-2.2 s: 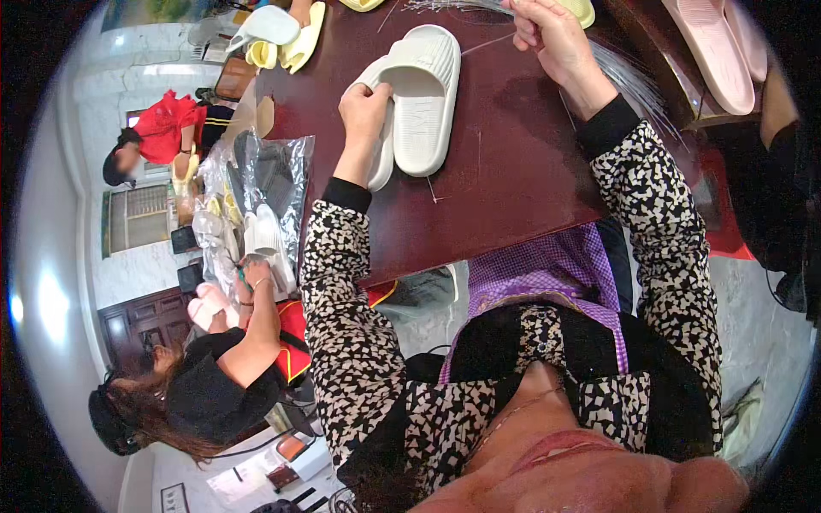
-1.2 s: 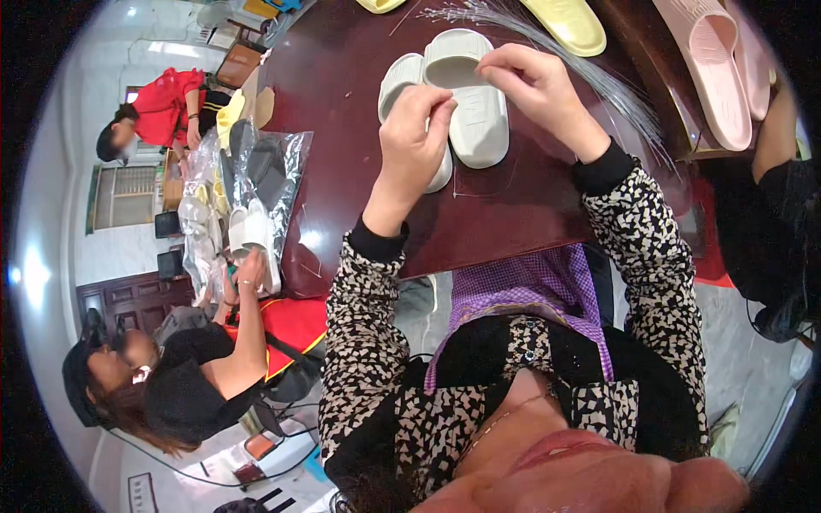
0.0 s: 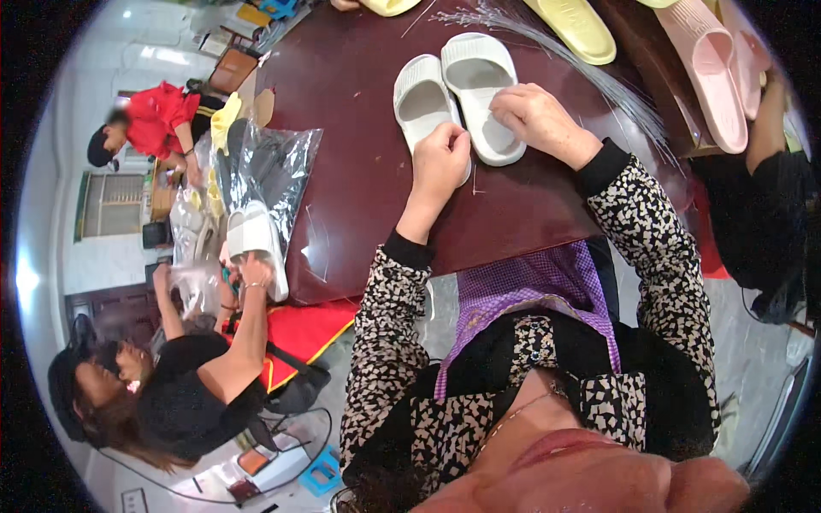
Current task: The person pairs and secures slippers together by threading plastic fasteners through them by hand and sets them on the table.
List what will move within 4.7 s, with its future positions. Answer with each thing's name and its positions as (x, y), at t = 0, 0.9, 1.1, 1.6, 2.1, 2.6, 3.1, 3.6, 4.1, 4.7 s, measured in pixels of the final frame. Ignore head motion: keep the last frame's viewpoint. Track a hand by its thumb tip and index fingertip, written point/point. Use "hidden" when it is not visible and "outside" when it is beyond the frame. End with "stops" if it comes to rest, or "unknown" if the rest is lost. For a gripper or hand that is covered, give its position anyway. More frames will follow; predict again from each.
light gray slipper: (425, 105) (427, 131) (411, 142) (459, 179) (504, 182) (548, 162) (558, 188) (564, 205) (584, 269) (581, 266)
light gray slipper: (482, 96) (504, 120) (496, 137) (627, 250) stops
clear plastic fastener: hidden (457, 83) (457, 83) (490, 98) (511, 109) (530, 102) (530, 123) (588, 137) (661, 285) (667, 297)
left hand: (465, 137)/(461, 134) (471, 122)/(463, 128) (466, 128)/(457, 134) (509, 156)/(495, 159) (546, 165)/(534, 166) (574, 146)/(565, 144) (572, 176)/(562, 177) (570, 182)/(564, 177) (574, 191)/(576, 182) (584, 191)/(584, 187)
right hand: (503, 115)/(497, 108) (521, 91)/(504, 61) (504, 106)/(492, 80) (511, 79)/(526, 78) (505, 80)/(500, 71) (504, 76)/(509, 71) (497, 106)/(498, 103) (525, 106)/(522, 104) (586, 194)/(584, 192) (603, 188)/(600, 186)

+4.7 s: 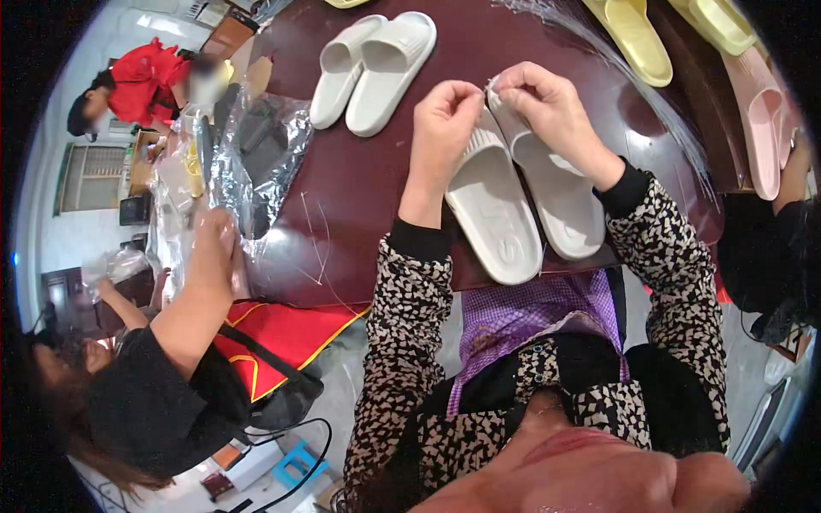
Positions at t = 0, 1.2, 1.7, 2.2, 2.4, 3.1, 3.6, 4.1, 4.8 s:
light gray slipper: (490, 199) (490, 199) (490, 199) (490, 199) (490, 199) (490, 199) (490, 199) (490, 186) (611, 98)
light gray slipper: (554, 180) (554, 180) (554, 180) (554, 180) (554, 180) (554, 180) (554, 180) (555, 149) (691, 65)
clear plastic fastener: (488, 90) (496, 98) (559, 95) (550, 88) (549, 90) (548, 96) (543, 103) (474, 84) (407, 73)
left hand: (481, 97)/(482, 95) (474, 88)/(478, 89) (466, 97)/(469, 98) (469, 94)/(471, 95) (472, 97)/(475, 98) (479, 103)/(480, 105) (459, 87)/(462, 93) (438, 77)/(443, 80) (403, 80)/(407, 75)
right hand: (506, 92)/(502, 90) (499, 98)/(500, 102) (498, 106)/(491, 106) (492, 104)/(491, 104) (493, 105)/(492, 105) (496, 108)/(496, 108) (515, 94)/(513, 86) (519, 172)/(501, 149) (652, 88)/(649, 59)

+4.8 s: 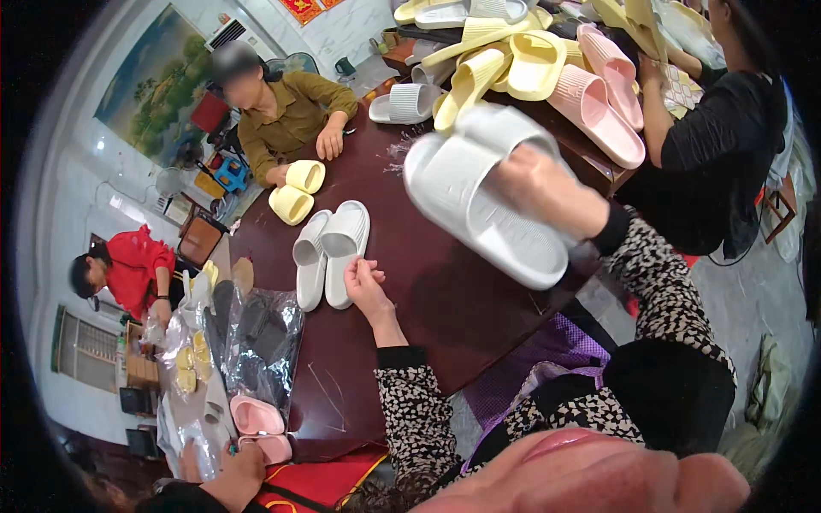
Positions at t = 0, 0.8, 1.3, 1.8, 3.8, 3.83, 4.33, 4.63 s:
light gray slipper: (481, 212) (527, 128) (560, 63) stops
light gray slipper: (513, 151) (543, 98) (571, 47) stops
pair of light gray slippers: (330, 253) (330, 253) (330, 253) (337, 248) (509, 33) stops
left hand: (358, 260)/(359, 256) (368, 257)/(365, 253) (337, 256)/(329, 253) (329, 251)/(324, 251) outside (583, 7)/outside (616, 14)/(621, 10) (525, 54)/(540, 48)
right hand: (504, 184)/(492, 168) (574, 23)/(565, 13) (464, 234)/(451, 230) (467, 249)/(457, 247) (449, 255)/(450, 259) (450, 256)/(450, 260) (463, 233)/(456, 236) (479, 231)/(471, 228)

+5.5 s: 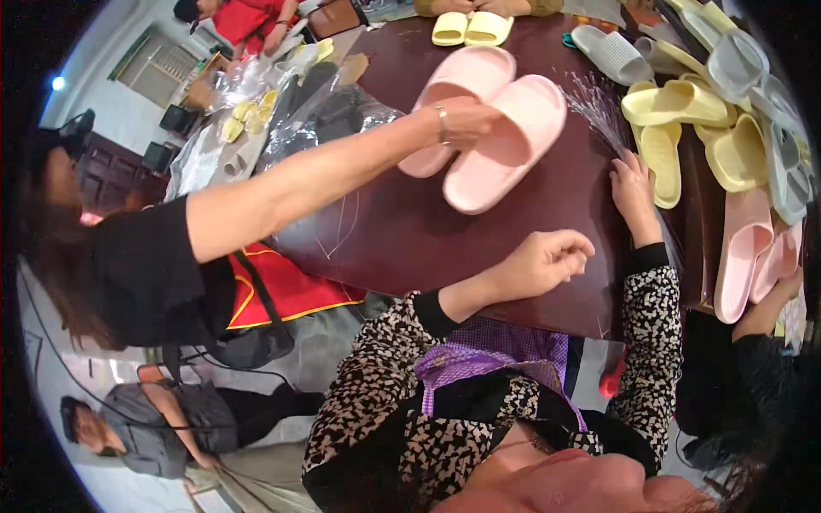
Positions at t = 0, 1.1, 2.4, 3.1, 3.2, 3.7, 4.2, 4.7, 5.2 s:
pair of pink slippers: (485, 128) (485, 128) (485, 128) (510, 136) (516, 138) (556, 153) (575, 197) (573, 199) (612, 175)
long clear plastic fastener: hidden (633, 139) (447, 94) (459, 122) (463, 120) (488, 128) (511, 111) (506, 106) (499, 105)
left hand: (581, 261)/(591, 255) (637, 151)/(642, 131) (402, 126)/(404, 128) (436, 142)/(442, 143) (435, 142)/(441, 145) (464, 152)/(468, 155) (459, 151)/(463, 154) (454, 145)/(459, 149) (447, 145)/(450, 149)
right hand: (618, 172)/(620, 158) (622, 147)/(623, 136) (621, 170)/(621, 165) (535, 161)/(527, 148) (527, 159)/(525, 145) (547, 150)/(551, 151) (568, 198)/(575, 198) (568, 207)/(574, 201) (621, 177)/(624, 169)

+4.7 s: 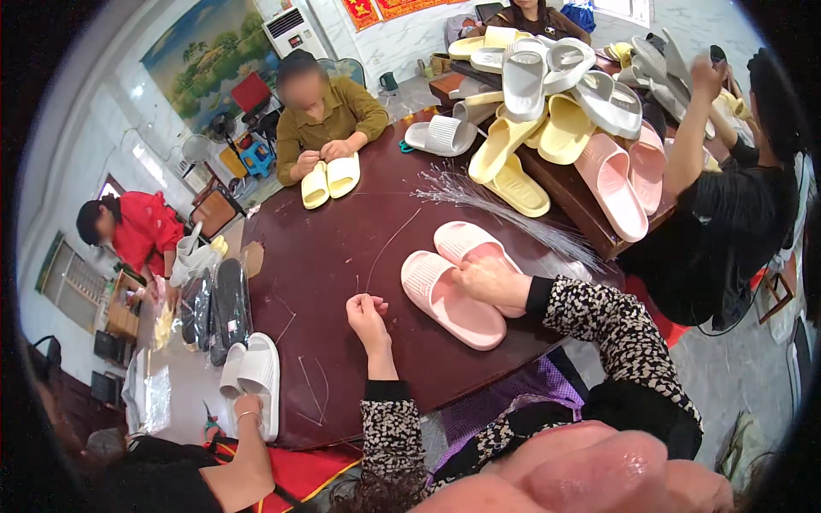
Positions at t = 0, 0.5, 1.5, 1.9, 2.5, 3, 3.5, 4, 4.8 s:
pair of pink slippers: (464, 282) (482, 246) (550, 95) (575, 99) hidden hidden hidden (555, 76) (555, 76)
long clear plastic fastener: (385, 244) (380, 244) (394, 271) (390, 271) (391, 273) (394, 275) (445, 294) (441, 288) (428, 295)
left hand: (363, 294)/(368, 295) (358, 297)/(362, 298) (369, 314)/(372, 315) (367, 314)/(370, 314) (369, 310)/(371, 310) (382, 304)/(382, 306) (434, 320)/(430, 317) (425, 322)/(424, 318) (423, 325)/(422, 319)
right hand: (467, 288)/(470, 282) (489, 241)/(488, 234) (551, 122)/(550, 101) (554, 129)/(556, 113) unknown

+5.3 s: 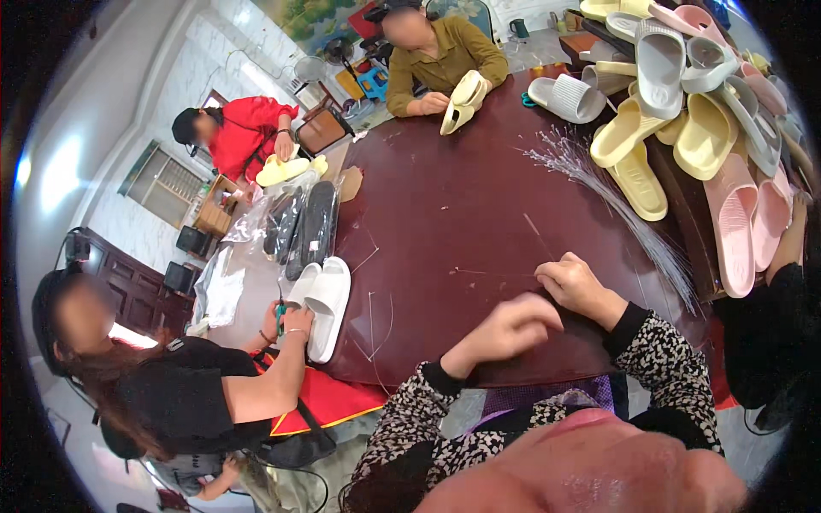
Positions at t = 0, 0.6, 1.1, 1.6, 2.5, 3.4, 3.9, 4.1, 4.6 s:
long clear plastic fastener: (539, 244) (537, 234) (536, 235) (529, 227) (534, 220) (531, 225) hidden hidden hidden
left hand: (546, 333)/(556, 321) (549, 443)/(564, 441) (547, 445)/(560, 443) (554, 383)/(566, 369) (273, 448)/(274, 429) (261, 415)/(268, 433) (255, 320)/(264, 224) (284, 323)/(294, 240) (278, 312)/(284, 260)
right hand: (542, 278)/(542, 277) (538, 279)/(538, 280) (534, 277)/(536, 280) (534, 280)/(533, 280) (553, 273)/(550, 267) (549, 279)/(546, 276) (553, 275)/(550, 270) stops

